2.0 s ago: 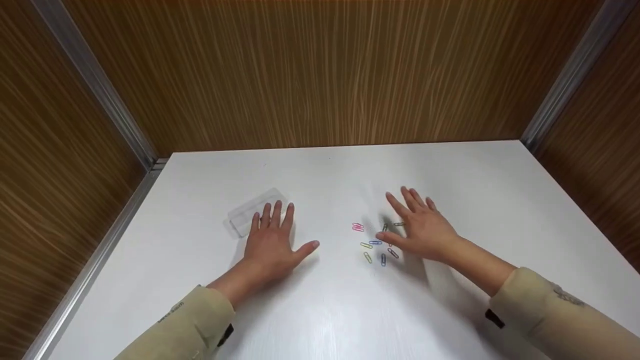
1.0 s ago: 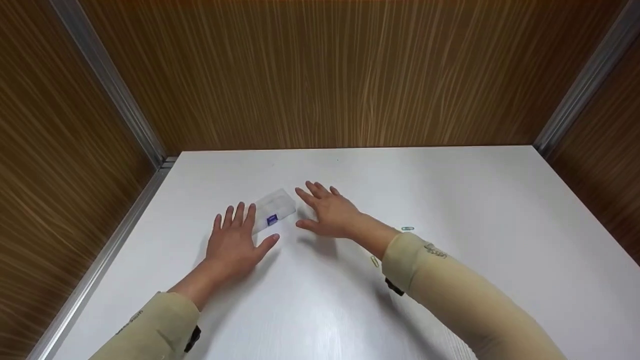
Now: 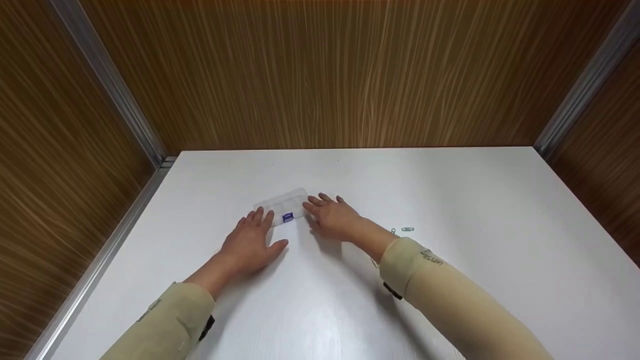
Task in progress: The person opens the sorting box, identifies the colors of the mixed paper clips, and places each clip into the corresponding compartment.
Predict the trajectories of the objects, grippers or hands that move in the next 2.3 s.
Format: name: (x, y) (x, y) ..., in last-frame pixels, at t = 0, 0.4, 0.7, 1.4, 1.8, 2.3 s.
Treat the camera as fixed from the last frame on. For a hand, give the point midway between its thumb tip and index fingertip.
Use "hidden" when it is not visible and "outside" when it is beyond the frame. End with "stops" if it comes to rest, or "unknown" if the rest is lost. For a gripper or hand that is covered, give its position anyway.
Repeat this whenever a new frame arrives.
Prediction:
clear plastic sorting box with blue latch: (282, 208) (310, 205) (331, 204) (359, 202) (367, 202) (369, 204)
left hand: (284, 224) (309, 218) (326, 215) (352, 211) (359, 211) unknown
right hand: (312, 211) (342, 208) (362, 209) (393, 208) (400, 211) (403, 212)

